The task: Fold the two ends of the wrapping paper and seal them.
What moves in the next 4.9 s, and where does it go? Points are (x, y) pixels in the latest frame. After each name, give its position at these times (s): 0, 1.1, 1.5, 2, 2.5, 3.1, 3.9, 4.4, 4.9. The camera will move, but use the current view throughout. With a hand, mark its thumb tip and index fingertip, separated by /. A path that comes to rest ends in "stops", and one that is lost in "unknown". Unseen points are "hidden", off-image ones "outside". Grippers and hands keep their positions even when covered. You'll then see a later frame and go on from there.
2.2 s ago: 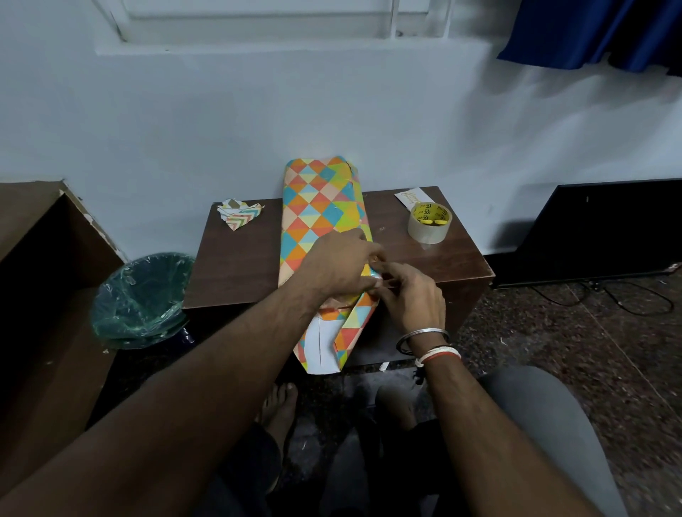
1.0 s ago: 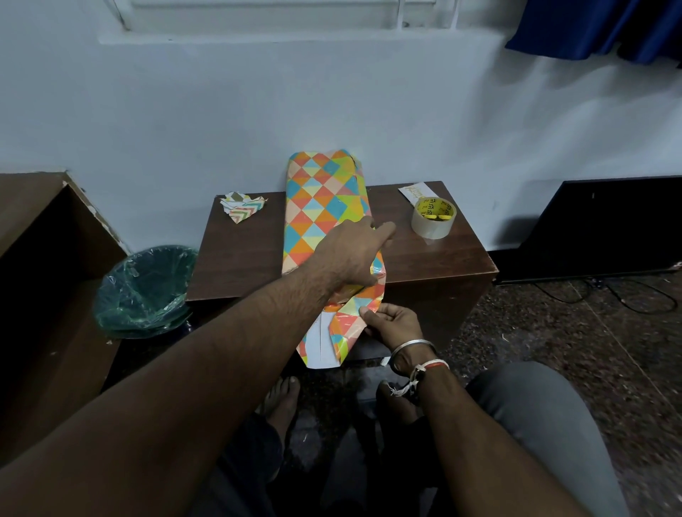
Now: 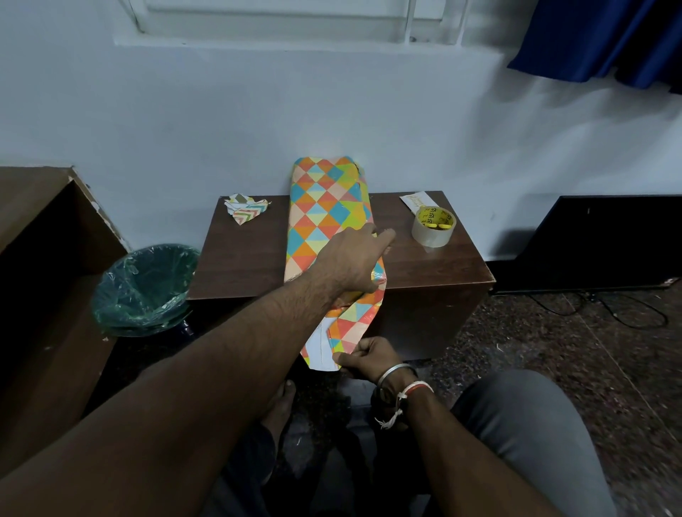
box wrapped in diamond-patterned paper: (325, 222) (332, 240) (332, 240) (331, 239) (329, 240) (327, 239) (332, 238) stops
left hand: (379, 283)/(387, 236) (295, 309)/(259, 288) (306, 315)/(274, 288) (294, 299)/(280, 286) (300, 293)/(287, 295) (301, 292)/(286, 293) (303, 297)/(286, 304) (303, 302)/(290, 310) (313, 312)/(294, 312)
right hand: (336, 360)/(348, 365) (372, 296)/(374, 272) (371, 298)/(373, 273) (367, 298)/(373, 273) (364, 300)/(376, 273) (331, 352)/(341, 354) (333, 354)/(346, 360) stops

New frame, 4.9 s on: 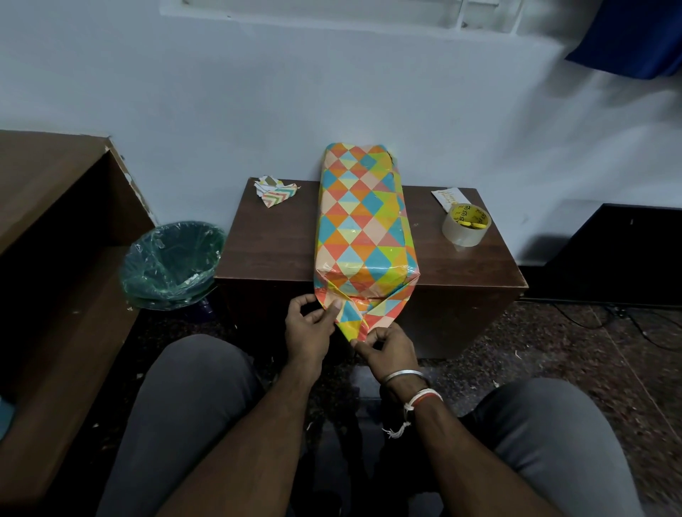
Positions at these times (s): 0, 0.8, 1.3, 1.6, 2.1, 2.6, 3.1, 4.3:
left hand: (338, 301)/(319, 300) (351, 312)/(333, 309) (360, 319)/(356, 318) (362, 317)/(359, 318) (363, 316)/(356, 313) (365, 316)/(356, 314) (365, 317)/(359, 317) (367, 311)/(360, 318)
right hand: (353, 344)/(367, 351) (369, 314)/(381, 313) (362, 333)/(368, 328) (366, 353)/(369, 337) (370, 357)/(379, 332) (365, 353)/(377, 336) (374, 332)/(377, 345) (371, 338)/(373, 344)

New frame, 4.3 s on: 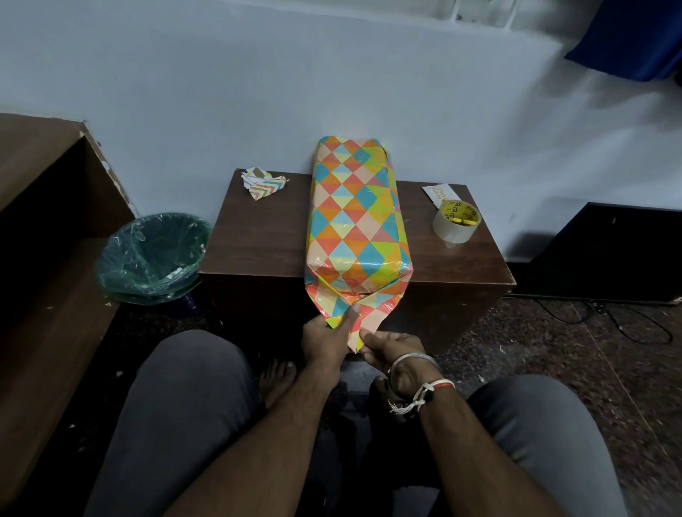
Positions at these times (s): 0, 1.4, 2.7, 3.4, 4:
left hand: (356, 308)/(349, 315) (348, 301)/(344, 305) (340, 299)/(337, 302) (342, 301)/(340, 294) (304, 300)/(309, 299)
right hand: (360, 335)/(362, 341) (354, 306)/(365, 299) (368, 319)/(354, 305) (366, 319)/(356, 298) (367, 314)/(354, 297)

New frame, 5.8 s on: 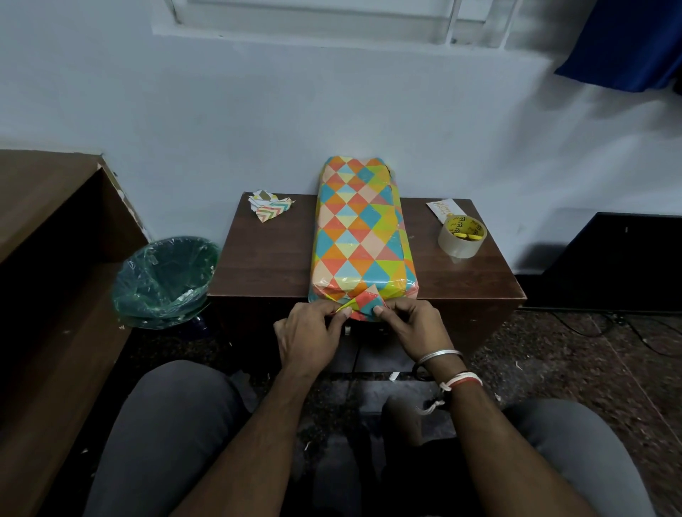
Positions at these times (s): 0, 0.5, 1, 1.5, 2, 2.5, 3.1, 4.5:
left hand: (347, 305)/(344, 309) (351, 300)/(349, 306) (351, 305)/(353, 313) (347, 304)/(350, 320) (370, 321)/(359, 297) (358, 314)/(351, 307) (352, 321)/(349, 269) (352, 296)/(353, 271)
right hand: (376, 309)/(374, 312) (377, 302)/(371, 305) (375, 309)/(377, 302) (371, 322)/(368, 311) (376, 319)/(375, 313) (374, 322)/(372, 309) (383, 316)/(382, 307) (388, 304)/(389, 265)

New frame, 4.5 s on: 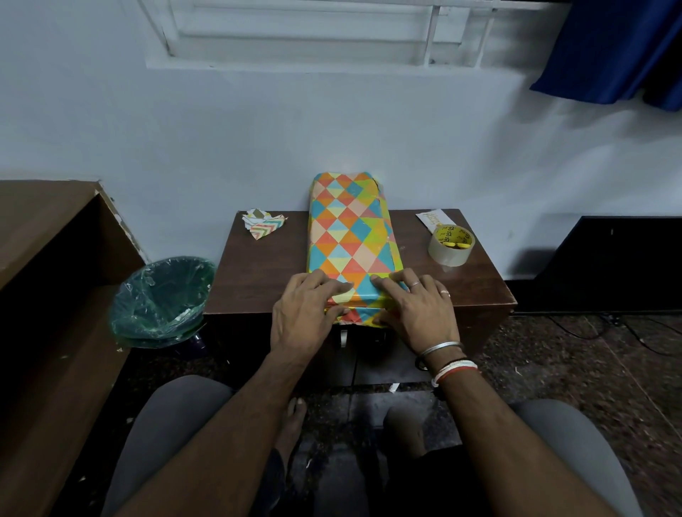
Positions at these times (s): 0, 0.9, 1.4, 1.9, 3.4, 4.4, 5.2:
box wrapped in diamond-patterned paper: (352, 244) (353, 243) (356, 235) (358, 232) (361, 239) stops
roll of clear tape: (451, 246) (451, 246) (451, 246) (451, 246) (448, 242) (363, 208) (364, 217)
left hand: (345, 308)/(345, 283) (345, 309)/(344, 284) (352, 306)/(358, 268) (380, 280)/(368, 259) (401, 250)/(390, 247) (370, 214)/(352, 222) (385, 229)/(359, 186)
right hand: (381, 314)/(380, 275) (376, 304)/(379, 279) (377, 308)/(382, 278) (392, 266)/(402, 247) (446, 252)/(444, 249) (391, 213)/(396, 206) (390, 213)/(403, 185)

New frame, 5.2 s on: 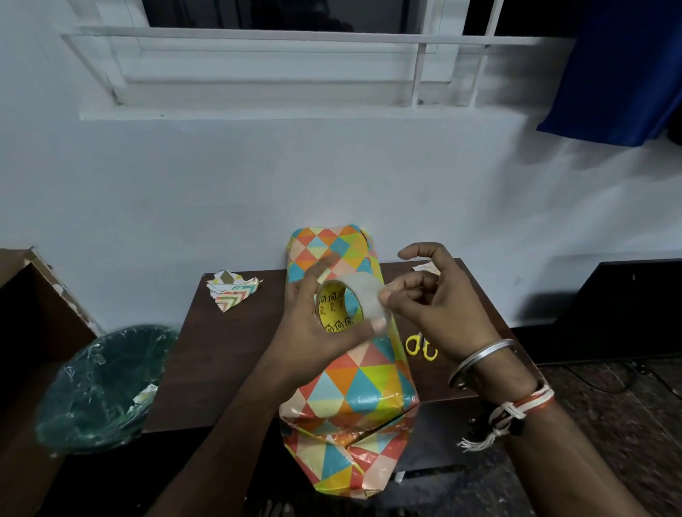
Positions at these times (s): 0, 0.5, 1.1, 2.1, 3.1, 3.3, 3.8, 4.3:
roll of clear tape: (351, 305) (339, 310) (333, 301) (344, 302) (362, 347) (358, 350) (355, 366) (352, 364)
left hand: (380, 325)/(342, 260) (349, 295)/(327, 269) (346, 293)/(320, 262) (363, 298)/(342, 300) (387, 326)/(378, 311) (375, 317)/(371, 315) (372, 324)/(383, 294) (371, 327)/(384, 297)
right hand: (385, 295)/(400, 259) (374, 304)/(398, 248) (379, 304)/(397, 253) (395, 274)/(390, 271) (384, 276)/(379, 273) (379, 278)/(374, 277) (384, 272)/(379, 269) (383, 274)/(380, 272)

